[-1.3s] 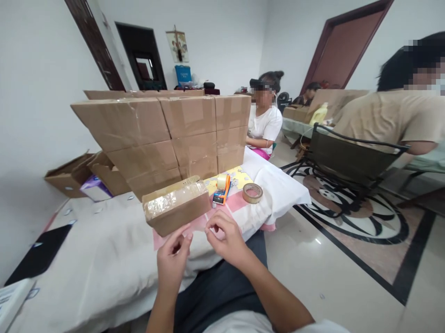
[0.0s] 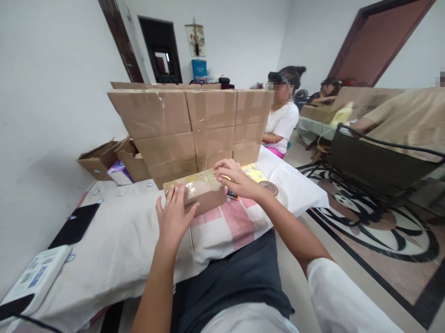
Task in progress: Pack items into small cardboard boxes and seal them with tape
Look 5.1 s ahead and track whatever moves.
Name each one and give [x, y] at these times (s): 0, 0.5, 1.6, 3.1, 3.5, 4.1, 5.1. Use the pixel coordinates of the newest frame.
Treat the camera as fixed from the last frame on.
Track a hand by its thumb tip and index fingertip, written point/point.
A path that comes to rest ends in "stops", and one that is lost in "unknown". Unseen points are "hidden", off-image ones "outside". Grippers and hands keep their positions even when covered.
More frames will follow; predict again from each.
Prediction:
left hand: [194, 203]/[187, 185] [194, 202]/[190, 186] [204, 194]/[201, 183] unknown
right hand: [218, 179]/[217, 184] [194, 182]/[196, 184] [237, 158]/[236, 159] [252, 168]/[253, 171] [255, 167]/[256, 170] [253, 179]/[249, 176] [253, 169]/[254, 172]

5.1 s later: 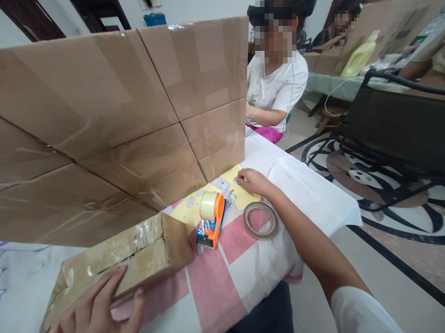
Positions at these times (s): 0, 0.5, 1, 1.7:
small label sticker: [238, 179] [232, 174] [188, 229] [178, 247]
right hand: [237, 180]/[239, 184] [229, 174]/[236, 182] [184, 227]/[196, 237] [178, 242]/[188, 252]

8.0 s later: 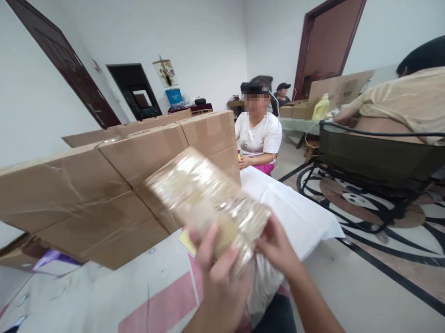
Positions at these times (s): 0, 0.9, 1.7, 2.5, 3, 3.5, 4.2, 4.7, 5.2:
taped small cardboard box: [209, 203] [252, 172] [263, 171] [263, 171] [263, 171] hidden hidden hidden hidden
small cardboard box with torn flaps: hidden hidden outside [5, 244] outside [11, 310] [132, 285] [119, 287] [146, 308]
purple tissue pack: [56, 264] [56, 264] [56, 264] [42, 259] outside outside outside outside [194, 280]
right hand: [247, 231]/[248, 215] [269, 183]/[274, 179] [269, 172]/[273, 183] [27, 293]/[37, 279] outside unknown

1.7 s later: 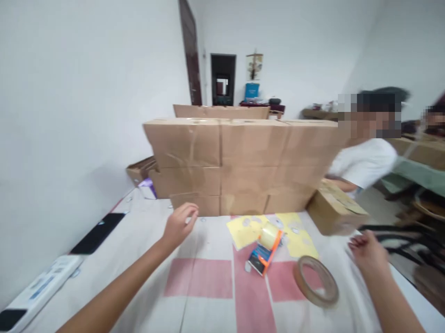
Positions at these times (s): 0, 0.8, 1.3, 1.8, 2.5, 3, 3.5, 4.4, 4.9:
small cardboard box with torn flaps: [141, 170] [135, 164] [100, 190] [143, 214] [203, 247] [192, 241] [199, 269] stops
purple tissue pack: [147, 189] [144, 184] [114, 229] [126, 261] [148, 320] [142, 330] [279, 298] [219, 238] [200, 248]
left hand: [196, 213]/[198, 214] [140, 177]/[132, 173] [95, 221]/[84, 214] unknown
right hand: [369, 219]/[369, 237] [133, 200]/[139, 195] [95, 258]/[95, 261] unknown

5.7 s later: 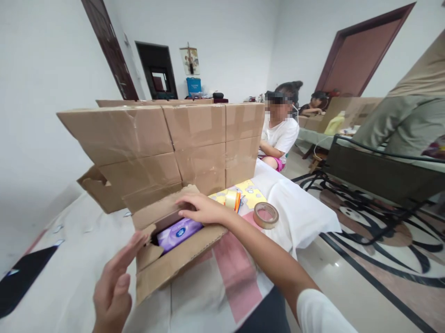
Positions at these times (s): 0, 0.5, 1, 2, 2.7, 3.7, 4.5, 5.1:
orange and blue tape dispenser: [232, 202] [232, 202] [232, 202] [232, 211] [248, 227] [243, 237] [245, 235] [246, 238]
left hand: [131, 271]/[134, 248] [139, 254]/[151, 249] [151, 249]/[154, 231] [147, 258]/[158, 253] [193, 250]/[193, 247] [246, 264]/[244, 273] [244, 266]/[244, 274] [253, 280]/[255, 284]
right hand: [179, 215]/[174, 207] [203, 206]/[199, 207] [215, 211]/[208, 203] [240, 208]/[240, 199] [254, 218]/[249, 213] [261, 232]/[248, 231] [253, 227]/[250, 231] [260, 233]/[247, 236]

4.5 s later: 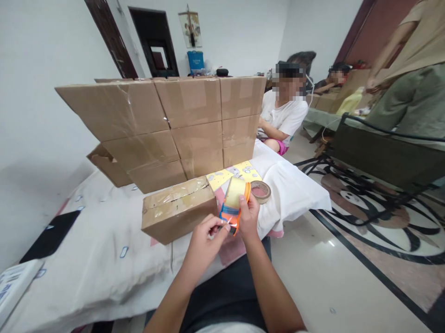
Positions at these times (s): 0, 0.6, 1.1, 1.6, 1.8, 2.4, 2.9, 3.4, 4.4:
orange and blue tape dispenser: [234, 203] [231, 206] [231, 206] [237, 206] [237, 209] [236, 210] [233, 204] [232, 209] [234, 214]
left hand: [228, 225]/[228, 231] [235, 235]/[237, 238] [237, 237]/[244, 245] [230, 235]/[227, 216] [226, 232]/[225, 217] [222, 230]/[219, 214] [216, 229]/[210, 211] [218, 229]/[212, 211] [215, 231]/[213, 214]
right hand: [239, 195]/[237, 199] [245, 200]/[234, 203] [251, 206]/[235, 208] [254, 199]/[247, 199] [252, 197]/[245, 198] [247, 199]/[244, 191] [246, 193]/[246, 184] [249, 193]/[243, 188] [252, 195]/[245, 193]

